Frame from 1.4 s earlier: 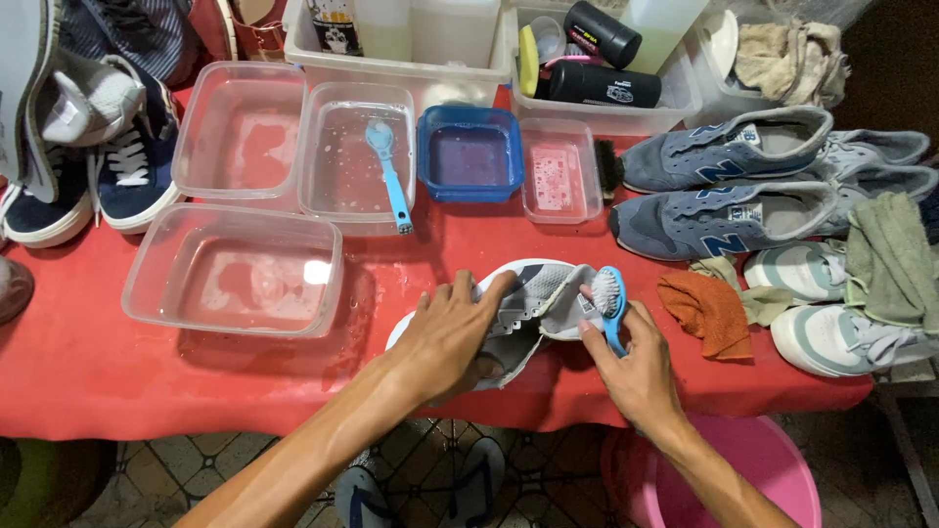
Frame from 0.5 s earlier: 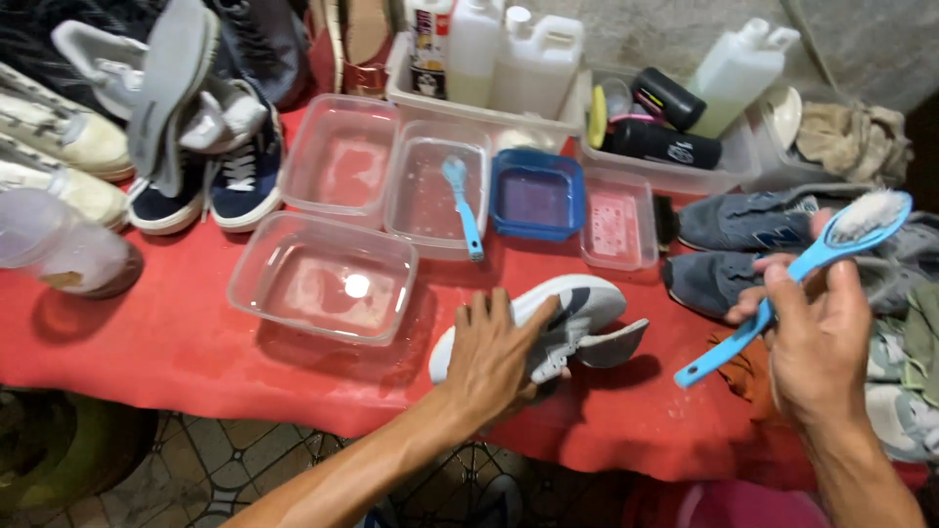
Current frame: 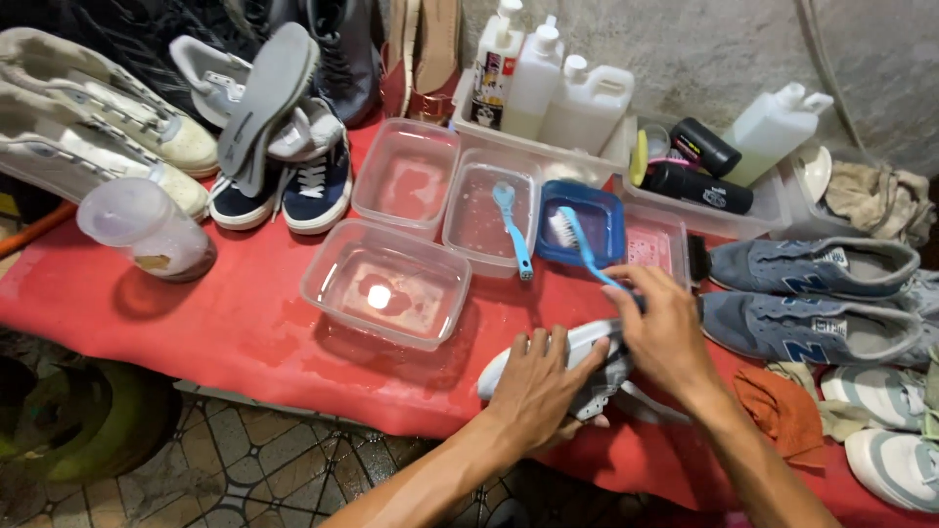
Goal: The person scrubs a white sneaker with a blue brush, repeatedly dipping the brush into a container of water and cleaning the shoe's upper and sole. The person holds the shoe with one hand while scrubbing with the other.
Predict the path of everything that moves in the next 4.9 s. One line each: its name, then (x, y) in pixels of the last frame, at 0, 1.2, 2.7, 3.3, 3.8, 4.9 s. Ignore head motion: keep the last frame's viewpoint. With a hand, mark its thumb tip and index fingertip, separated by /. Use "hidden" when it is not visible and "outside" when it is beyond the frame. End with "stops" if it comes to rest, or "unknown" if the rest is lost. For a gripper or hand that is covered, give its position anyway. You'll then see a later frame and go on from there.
blue brush with white bristles: (590, 260) outside (512, 234) (497, 233) (509, 241) (538, 239)
left hand: (587, 426)/(604, 338) (609, 422)/(604, 340) (570, 362)/(594, 334) (597, 372)/(603, 350) (590, 377)/(604, 348) (557, 367)/(569, 360)
right hand: (610, 288)/(604, 278) outside (563, 253)/(532, 235) (524, 235)/(514, 231) (513, 249)/(515, 238) (577, 274)/(558, 245)

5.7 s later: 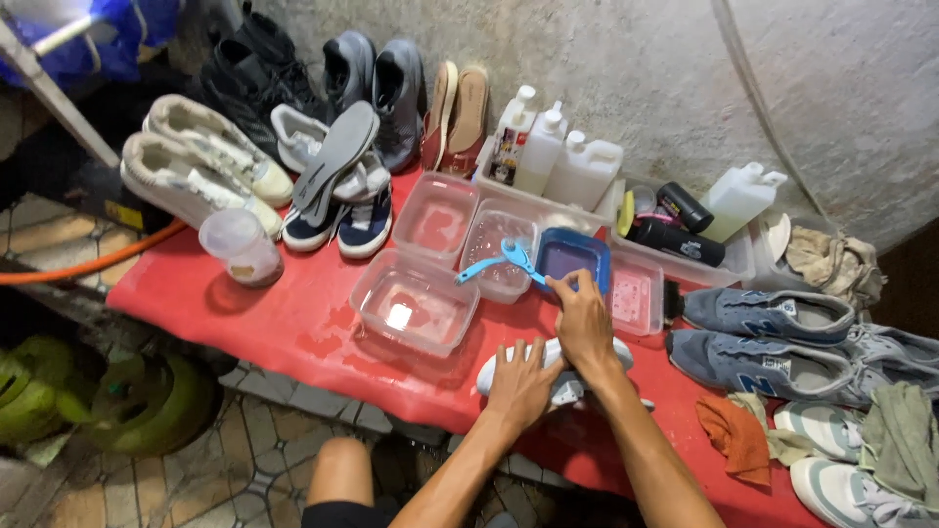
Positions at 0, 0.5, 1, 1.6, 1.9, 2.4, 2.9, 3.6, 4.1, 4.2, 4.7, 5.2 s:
blue brush with white bristles: (534, 273) (477, 238) (447, 216) (470, 219) (564, 311) (580, 458) (562, 430) (581, 434) (592, 426) (580, 425) (567, 429) (524, 443)
left hand: (547, 375)/(560, 366) (558, 408)/(539, 379) (547, 405)/(551, 373) (550, 409)/(559, 361) (558, 407)/(570, 354) (577, 382)/(577, 338) (581, 402)/(578, 353) (581, 412)/(583, 361) (573, 418)/(584, 361) (565, 416)/(583, 360) (546, 401)/(578, 357) (544, 399)/(577, 353)
right hand: (566, 306)/(548, 285) (513, 254)/(494, 237) (461, 217)/(468, 223) (496, 239)/(482, 222) (582, 338)/(573, 311) (595, 491)/(586, 460) (567, 448)/(557, 438) (597, 460)/(584, 447) (608, 457)/(585, 425) (599, 469)/(577, 432) (586, 475)/(566, 442) (538, 473)/(522, 453)

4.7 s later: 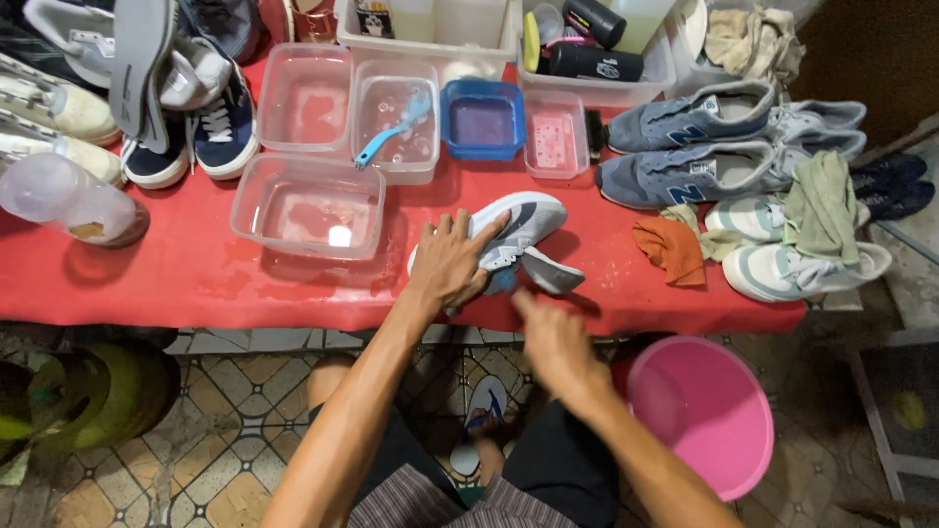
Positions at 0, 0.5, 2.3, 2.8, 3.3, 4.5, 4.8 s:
blue brush with white bristles: (512, 290) (469, 315) hidden (582, 351) (499, 306) (315, 119) (302, 89)
left hand: (482, 269)/(503, 216) (479, 268)/(501, 212) (488, 275)/(510, 212) (488, 264)/(502, 209) (482, 269)/(504, 212) (487, 265)/(485, 231) (489, 254)/(476, 233)
right hand: (538, 325)/(513, 303) (488, 339)/(471, 325) unknown

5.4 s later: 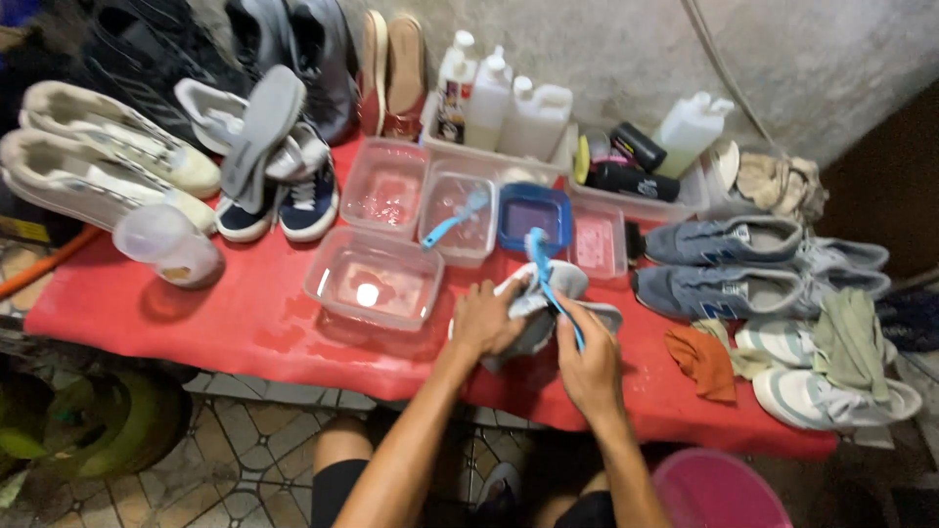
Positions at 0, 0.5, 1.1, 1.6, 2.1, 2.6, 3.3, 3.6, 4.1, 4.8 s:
white and grey sneaker: (525, 308) (540, 319) (550, 342) stops
blue brush with white bristles: (550, 289) (533, 383) (542, 400) (531, 407) (509, 410) (541, 408) (519, 420) (505, 417) (501, 415) (500, 408)
left hand: (525, 322)/(522, 282) (533, 334)/(537, 293) (530, 367)/(552, 321) (530, 364)/(552, 319) (525, 364)/(552, 318) (528, 362)/(553, 317) (527, 365)/(551, 317) (549, 376)/(554, 316) stops
right hand: (564, 319)/(551, 291) (543, 413)/(532, 395) (534, 410)/(530, 405) (537, 421)/(530, 417) (518, 426)/(509, 420) (554, 428)/(547, 425) (527, 437)/(517, 428) (515, 423)/(501, 418) (515, 424)/(499, 437) (511, 415)/(504, 430)

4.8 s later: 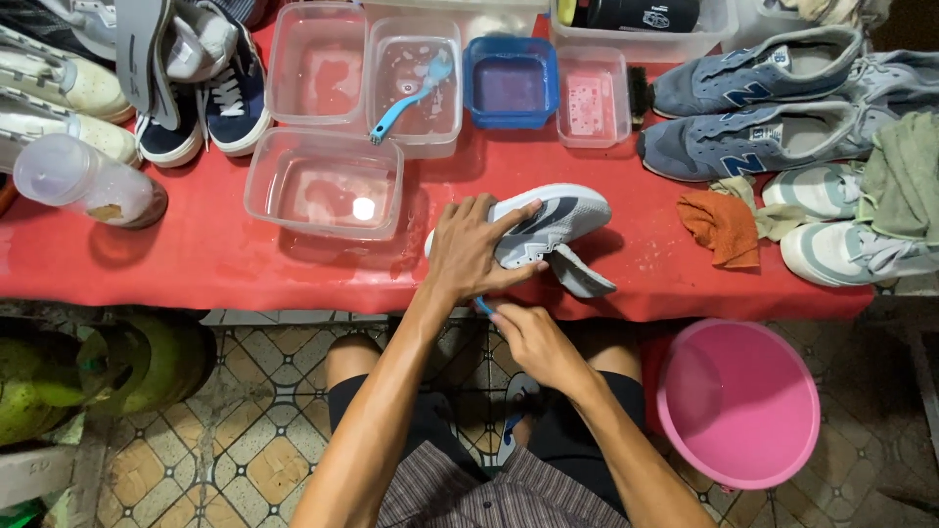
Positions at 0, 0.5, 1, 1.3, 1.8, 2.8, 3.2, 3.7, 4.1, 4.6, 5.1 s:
blue brush with white bristles: (486, 309) (487, 315) (483, 315) (481, 315) (474, 320) (477, 316) (485, 306) (501, 296) (529, 287) (544, 287) (516, 291)
left hand: (537, 271)/(536, 207) (537, 267)/(534, 205) (542, 263)/(532, 199) (543, 263)/(531, 200) (543, 260)/(532, 199) (541, 262)/(532, 203) (542, 259)/(533, 196) (542, 256)/(531, 195) (543, 252)/(531, 193) (543, 243)/(529, 186) (542, 242)/(530, 187)
right hand: (498, 316)/(493, 331) (498, 324)/(492, 342) (489, 326)/(493, 341) (487, 340)/(495, 341) (476, 346)/(481, 353) (484, 340)/(482, 337) (510, 332)/(503, 323) (528, 326)/(518, 308) (542, 314)/(544, 304) (553, 315)/(553, 279) (535, 320)/(523, 302)

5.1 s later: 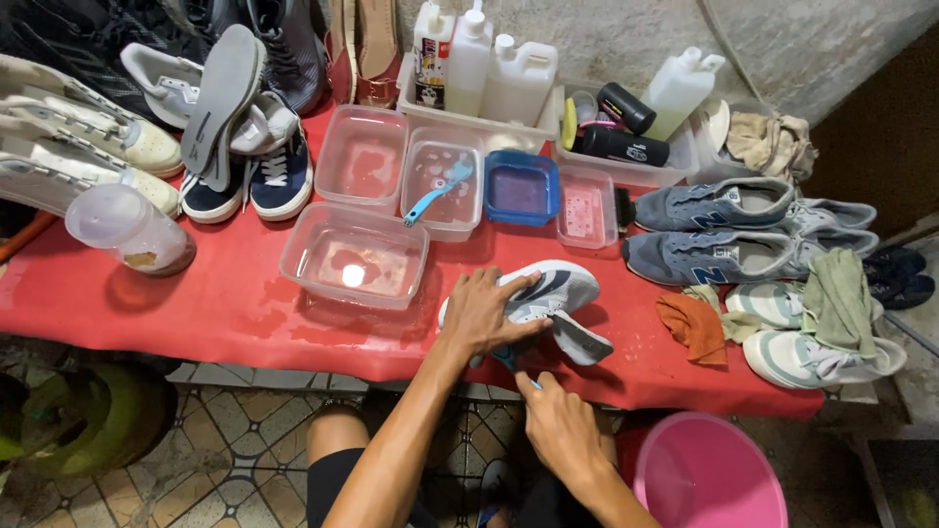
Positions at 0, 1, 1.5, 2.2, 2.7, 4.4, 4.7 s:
blue brush with white bristles: (516, 368) (580, 346) (382, 170) (376, 171) (428, 160) (751, 491) (576, 376)
left hand: (548, 325)/(537, 275) (549, 335)/(539, 278) (548, 344)/(530, 293) (547, 339)/(528, 298) (545, 338)/(526, 295) (543, 343)/(540, 282) (546, 317)/(533, 268)
right hand: (534, 398)/(522, 379) (596, 364)/(602, 371) (407, 167)/(404, 172) (408, 160)/(399, 166) (460, 180)/(454, 174) (736, 493)/(740, 467) (598, 419)/(583, 384)

